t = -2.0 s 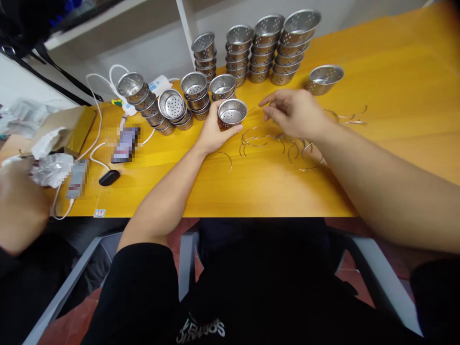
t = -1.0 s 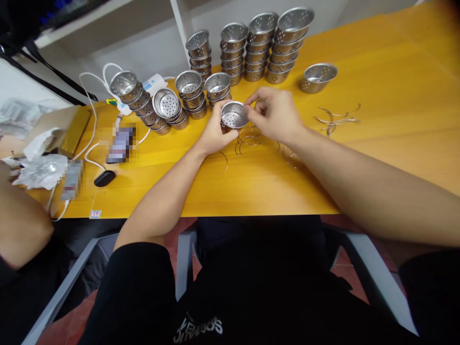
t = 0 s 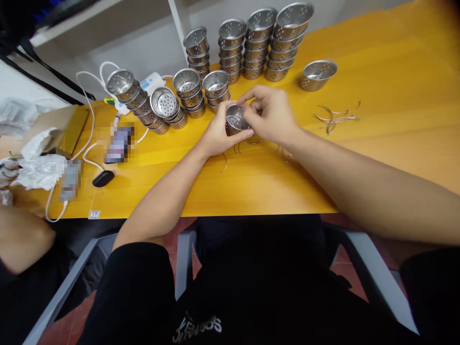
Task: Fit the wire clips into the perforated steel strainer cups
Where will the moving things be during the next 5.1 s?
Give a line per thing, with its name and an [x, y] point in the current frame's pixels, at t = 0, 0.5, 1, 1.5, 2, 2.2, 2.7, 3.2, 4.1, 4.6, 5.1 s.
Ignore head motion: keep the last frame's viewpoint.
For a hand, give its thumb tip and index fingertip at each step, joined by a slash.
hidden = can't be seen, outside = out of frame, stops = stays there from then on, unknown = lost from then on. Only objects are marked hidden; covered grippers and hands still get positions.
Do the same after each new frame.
perforated steel strainer cup: [236, 118] [231, 119] [231, 118] [230, 117] [226, 116] [228, 116] [227, 116] [229, 115] [214, 74] stops
curved wire clip: [240, 109] [234, 121] [233, 121] [233, 118] [229, 119] [229, 118] [229, 117] hidden hidden hidden hidden
left hand: [247, 135]/[239, 104] [242, 137]/[237, 109] [241, 135]/[238, 108] [241, 131]/[234, 104] [239, 127]/[228, 103] [240, 129]/[229, 102] [237, 130]/[229, 99] [244, 127]/[232, 99] [233, 128]/[231, 114] [233, 129]/[231, 116] [231, 130]/[232, 121]
right hand: [229, 107]/[233, 108] [229, 121]/[242, 117] [229, 122]/[245, 117] [234, 124]/[239, 108] [235, 134]/[232, 118] [234, 137]/[229, 123] [235, 133]/[230, 122] [233, 133]/[229, 120] [206, 88]/[223, 78] [239, 75]/[245, 60] [310, 103]/[325, 63]

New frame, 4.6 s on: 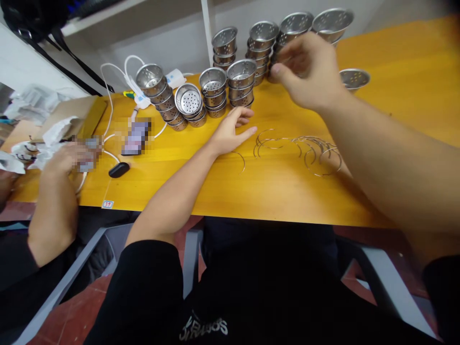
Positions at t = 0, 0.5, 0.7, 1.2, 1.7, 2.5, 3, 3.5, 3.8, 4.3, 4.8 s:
perforated steel strainer cup: [354, 80] [354, 80] [343, 83] [269, 117] [255, 112] [259, 115] [258, 114] [256, 115] [257, 114] [249, 117] [249, 117]
curved wire clip: hidden hidden hidden hidden hidden [271, 133] [273, 124] [278, 112] stops
left hand: [252, 131]/[252, 118] [250, 132]/[252, 122] [251, 131]/[252, 122] [262, 140]/[258, 109] [257, 126]/[247, 106] [260, 130]/[249, 108] [259, 129]/[249, 107] [255, 131]/[247, 105] stops
right hand: [266, 76]/[275, 61] [335, 110]/[356, 69] [324, 109]/[338, 94] [265, 133]/[267, 126] [267, 147]/[256, 135] [268, 135]/[267, 137] [273, 129]/[271, 125] [278, 116]/[274, 113] [277, 115]/[276, 114] stops

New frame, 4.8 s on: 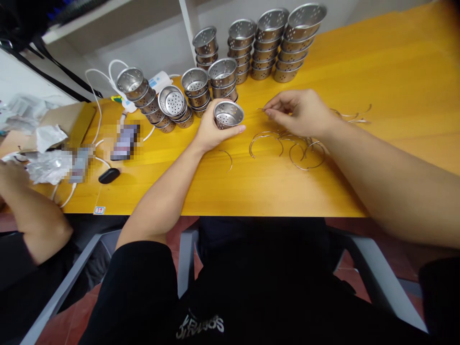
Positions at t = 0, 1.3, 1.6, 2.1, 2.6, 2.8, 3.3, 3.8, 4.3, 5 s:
perforated steel strainer cup: [229, 116] [231, 112] [229, 114] [230, 109] [228, 112] [228, 110] [229, 114] [229, 114] [235, 117] [244, 120]
left hand: [240, 132]/[230, 103] [235, 129]/[229, 98] [239, 131]/[229, 104] [238, 120]/[229, 95] [239, 128]/[227, 100] [237, 127]/[227, 97] [241, 130]/[232, 100] [239, 128]/[230, 100] [248, 132]/[237, 103] [258, 140]/[244, 110]
right hand: [258, 115]/[261, 115] [257, 115]/[260, 115] [258, 115]/[260, 115] [257, 117]/[261, 117] [255, 121]/[260, 116] [256, 119]/[260, 117] [256, 119]/[260, 117] [256, 118]/[261, 117] [251, 113]/[258, 113] [242, 114]/[253, 115]

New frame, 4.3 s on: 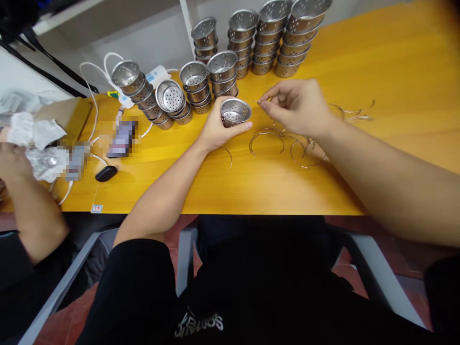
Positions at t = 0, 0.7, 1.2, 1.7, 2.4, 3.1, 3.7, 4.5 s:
perforated steel strainer cup: [235, 113] [244, 117] [239, 119] [241, 120] [241, 120] [239, 116] [237, 114] [242, 112]
curved wire clip: [257, 102] [253, 106] [245, 117] [244, 123] [243, 122] [242, 118] [240, 116] hidden
left hand: [248, 129]/[237, 99] [258, 137]/[244, 106] [257, 128]/[246, 114] [254, 139]/[247, 112] [254, 137]/[247, 112] [253, 134]/[244, 103] [248, 129]/[237, 98] [244, 132]/[240, 102]
right hand: [251, 108]/[258, 109] [242, 110]/[253, 111] [245, 117]/[248, 118] [246, 124]/[255, 118] [243, 126]/[254, 120] [242, 123]/[251, 108] [243, 135]/[244, 116] [248, 130]/[247, 121]

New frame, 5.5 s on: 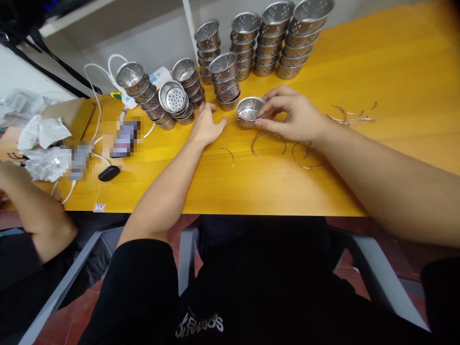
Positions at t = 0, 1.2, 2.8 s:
perforated steel strainer cup: [223, 66] [215, 61] hidden
perforated steel strainer cup: [249, 111] [261, 100] [179, 57]
short stack of steel strainer cups: [227, 90] [218, 84] [213, 86]
left hand: [222, 120]/[217, 110] [230, 128]/[230, 114] [236, 133]/[239, 119]
right hand: [255, 129]/[250, 119] [259, 118]/[264, 110] [183, 72]/[185, 61]

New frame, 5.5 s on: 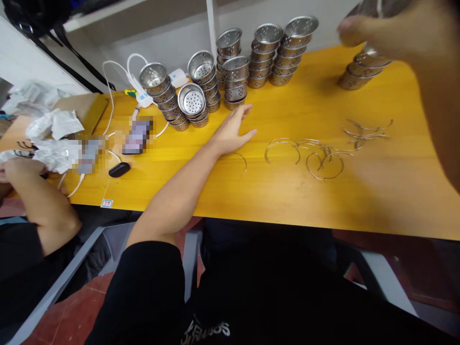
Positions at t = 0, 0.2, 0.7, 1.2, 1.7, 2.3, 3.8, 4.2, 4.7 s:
perforated steel strainer cup: hidden hidden [258, 119] [243, 112] [245, 114] [243, 113] [253, 119] stops
perforated steel strainer cup: hidden hidden [288, 97] [307, 100] [314, 99] stops
curved wire clip: [282, 140] [282, 140] [282, 140] [282, 140] [282, 140] [277, 139] [268, 111] [267, 113] [259, 124]
left hand: [251, 133]/[252, 109] [265, 137]/[263, 96] [269, 133]/[262, 109] [250, 126]/[239, 98] [251, 130]/[241, 99] [253, 130]/[241, 99] [266, 138]/[254, 103] [265, 134]/[256, 105] [262, 138]/[257, 111]

